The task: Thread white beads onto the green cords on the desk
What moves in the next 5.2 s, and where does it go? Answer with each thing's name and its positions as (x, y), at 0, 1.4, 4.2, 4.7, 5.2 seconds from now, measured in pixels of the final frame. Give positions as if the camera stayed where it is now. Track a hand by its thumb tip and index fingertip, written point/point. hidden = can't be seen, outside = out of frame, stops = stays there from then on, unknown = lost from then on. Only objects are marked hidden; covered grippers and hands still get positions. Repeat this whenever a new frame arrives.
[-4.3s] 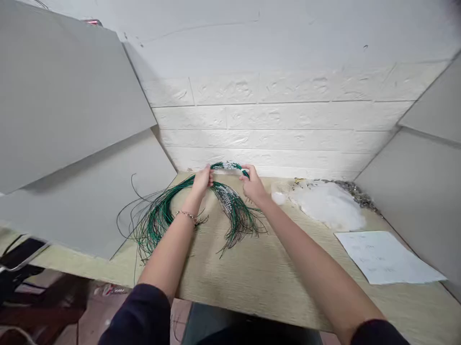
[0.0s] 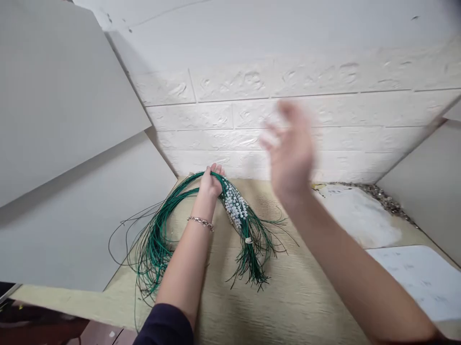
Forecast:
left hand: (209, 167)/(216, 164) (214, 186)/(207, 181) unknown
right hand: (267, 126)/(257, 121) (214, 155)/(218, 167) unknown

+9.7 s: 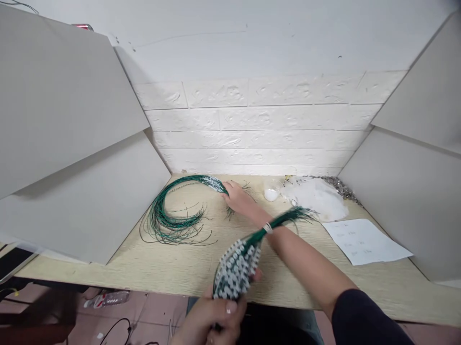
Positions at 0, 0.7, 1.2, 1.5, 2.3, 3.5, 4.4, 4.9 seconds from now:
tied bundle of green cords with white beads: (234, 273) (240, 221) (243, 237) (243, 239) (224, 253) (214, 249) stops
left hand: (231, 296)/(245, 273) (242, 231)/(253, 224) (229, 212)/(260, 226) (260, 201)/(262, 211) (259, 226)/(263, 228) (252, 225)/(252, 227) (252, 216)/(246, 221) (254, 214)/(251, 222)
right hand: (225, 194)/(223, 185) (258, 196)/(261, 207) (257, 200)/(257, 208) (254, 202)/(258, 211) (257, 217)/(258, 223) (252, 222)/(255, 225) (254, 214)/(253, 218) (256, 211)/(258, 219)

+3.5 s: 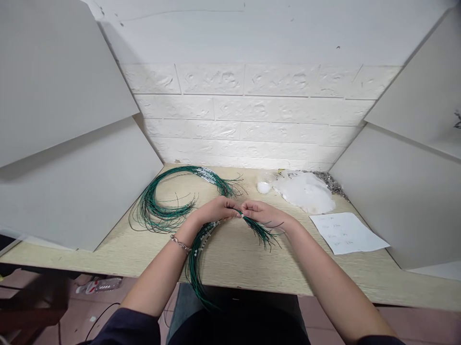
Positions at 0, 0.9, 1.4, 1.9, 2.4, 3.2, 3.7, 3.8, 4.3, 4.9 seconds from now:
tied bundle of green cords with white beads: (202, 238) (204, 237) (204, 239) (211, 235) (215, 239) (216, 240) (214, 237) (214, 239) (221, 243) (220, 243)
left hand: (241, 216)/(241, 218) (241, 207)/(235, 212) (243, 205)/(240, 213) (235, 194)/(235, 204) (241, 201)/(239, 212) (244, 205)/(240, 215) (239, 201)/(235, 211) (239, 203)/(235, 211) (240, 205)/(240, 214) (240, 202)/(242, 211)
right hand: (241, 213)/(244, 216) (243, 206)/(242, 209) (245, 202)/(247, 210) (239, 216)/(234, 217) (242, 204)/(240, 209) (253, 201)/(256, 205) (245, 203)/(246, 207) stops

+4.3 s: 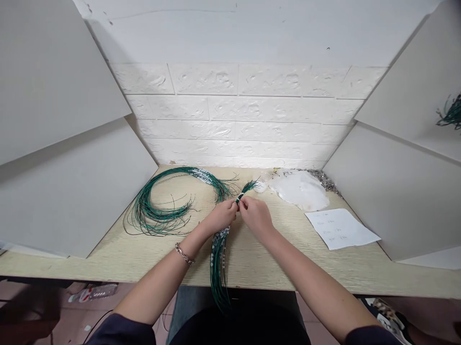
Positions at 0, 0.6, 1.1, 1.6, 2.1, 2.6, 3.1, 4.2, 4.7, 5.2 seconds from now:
tied bundle of green cords with white beads: (219, 243) (218, 244) (219, 243) (215, 245) (217, 249) (214, 243) (209, 246) (206, 243) (210, 249) (207, 248)
right hand: (242, 202)/(241, 208) (243, 203)/(242, 205) (241, 203)/(241, 207) (241, 202)/(240, 202) (244, 203)/(244, 207) (248, 196)/(247, 193) (241, 201)/(241, 200) (243, 204)/(239, 207) (247, 204)/(245, 208) (256, 198)/(256, 201)

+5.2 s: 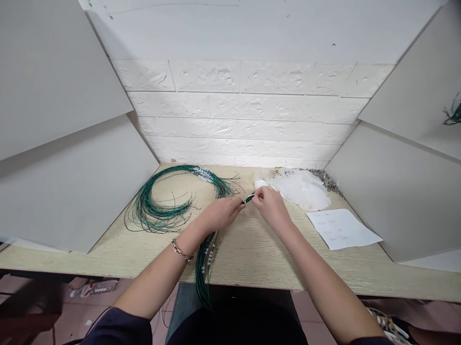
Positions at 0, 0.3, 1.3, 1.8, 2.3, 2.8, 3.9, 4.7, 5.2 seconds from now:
tied bundle of green cords with white beads: (207, 246) (205, 246) (205, 242) (207, 242) (207, 242) (207, 242) (201, 253) (197, 256) (197, 268)
left hand: (245, 206)/(239, 212) (244, 206)/(239, 212) (235, 205)/(233, 215) (240, 194)/(240, 212) (242, 197)/(246, 209) (245, 205)/(249, 208) (246, 202)/(245, 196) (238, 196)/(239, 189) (248, 207)/(250, 200)
right hand: (257, 197)/(256, 200) (254, 199)/(253, 202) (238, 209)/(234, 207) (240, 209)/(237, 209) (237, 212)/(237, 208) (247, 207)/(242, 206) (239, 213)/(242, 212) (234, 209)/(238, 207) (249, 218)/(252, 219)

